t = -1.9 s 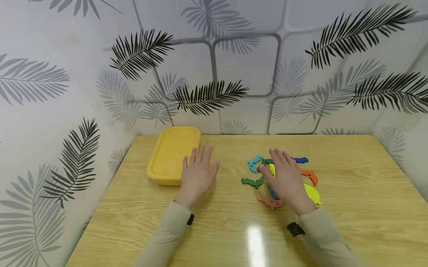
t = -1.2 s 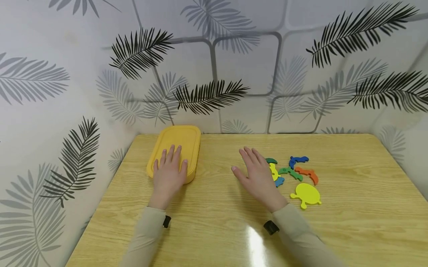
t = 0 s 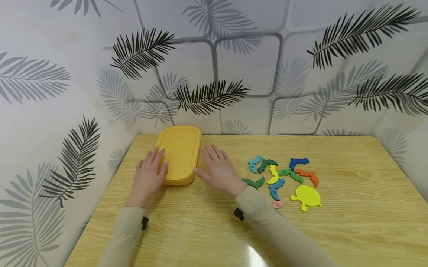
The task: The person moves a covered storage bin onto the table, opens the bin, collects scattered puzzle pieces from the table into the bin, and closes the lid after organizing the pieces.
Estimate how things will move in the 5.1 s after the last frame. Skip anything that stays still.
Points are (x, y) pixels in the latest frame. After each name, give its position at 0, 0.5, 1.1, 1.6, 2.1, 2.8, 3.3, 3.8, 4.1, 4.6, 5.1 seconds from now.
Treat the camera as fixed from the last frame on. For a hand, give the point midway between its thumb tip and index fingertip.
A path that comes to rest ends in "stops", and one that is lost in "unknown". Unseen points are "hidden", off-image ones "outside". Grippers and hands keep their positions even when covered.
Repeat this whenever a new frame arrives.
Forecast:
yellow storage bin: (177, 162) (177, 162) (179, 162) (181, 163) (185, 166) (191, 169) (196, 172) (201, 174) (204, 175) (207, 178) (210, 181)
yellow bin lid: (175, 152) (175, 152) (178, 153) (179, 154) (183, 157) (190, 161) (194, 164) (199, 166) (202, 167) (206, 171) (209, 174)
right hand: (200, 157) (188, 158) unknown

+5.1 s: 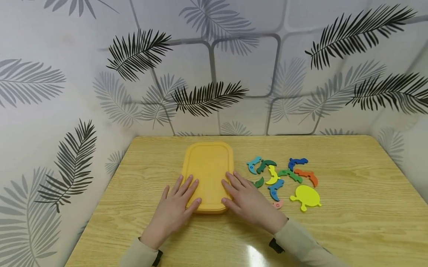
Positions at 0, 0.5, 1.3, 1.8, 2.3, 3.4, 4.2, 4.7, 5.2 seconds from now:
right hand: (222, 185) (224, 189) (226, 194) (227, 193) (232, 187) (228, 196) (227, 199) unknown

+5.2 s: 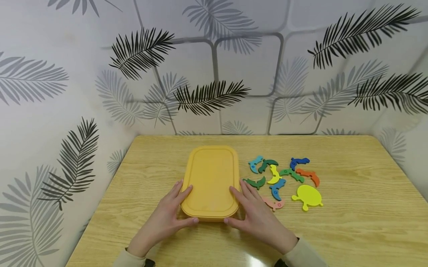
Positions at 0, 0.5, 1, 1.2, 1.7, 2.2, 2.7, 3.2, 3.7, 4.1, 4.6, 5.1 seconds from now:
yellow bin lid: (211, 180) (207, 178) (197, 175) (192, 174) (184, 175) (177, 175) (169, 175) (161, 177) (150, 178) (144, 179) (142, 184) (143, 188)
left hand: (198, 196) (193, 195) (184, 193) (181, 192) (174, 193) (169, 192) (161, 192) (154, 193) (142, 192) (137, 194) (134, 198) (135, 201)

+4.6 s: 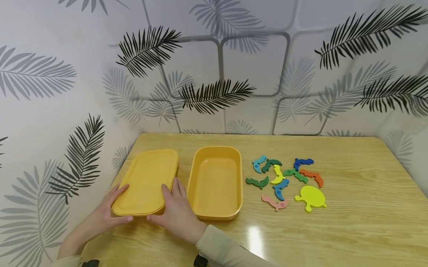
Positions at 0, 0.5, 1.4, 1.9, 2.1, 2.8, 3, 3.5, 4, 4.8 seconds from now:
yellow bin lid: (146, 181) (147, 185) (152, 186) (155, 185) stops
left hand: (139, 195) (139, 198) (144, 195) (147, 197) (148, 198) (149, 198) (149, 192) (148, 182) (157, 179) (182, 177)
right hand: (162, 195) (161, 199) (165, 198) (168, 199) (169, 198) (169, 199) (165, 196) (155, 195) (177, 181) (213, 167)

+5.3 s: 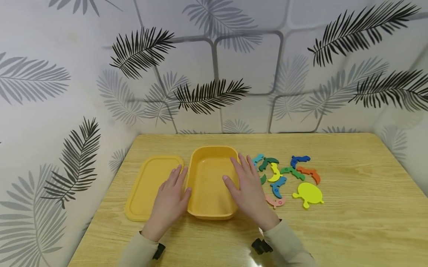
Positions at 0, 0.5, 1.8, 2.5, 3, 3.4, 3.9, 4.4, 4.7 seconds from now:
yellow turtle puzzle piece: (310, 193) (310, 193) (310, 193) (310, 193) (309, 194) (309, 193) (308, 187) (303, 180) (300, 177)
right hand: (228, 164) (251, 163) (295, 179) (300, 192) (299, 192) (299, 192) (297, 184) (293, 178) (289, 175)

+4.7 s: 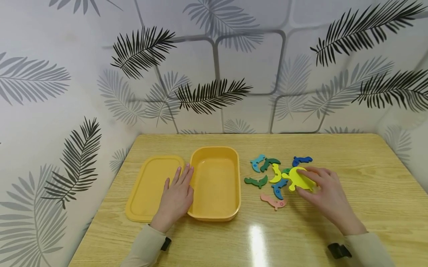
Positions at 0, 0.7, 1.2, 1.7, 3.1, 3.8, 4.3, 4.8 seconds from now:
yellow turtle puzzle piece: (302, 178) (292, 172) (280, 169) (264, 167) (228, 168) (217, 175) (214, 182) (214, 182)
right hand: (291, 176) (282, 171) (272, 167) (257, 167) (224, 168) (215, 174) (217, 170) (230, 164)

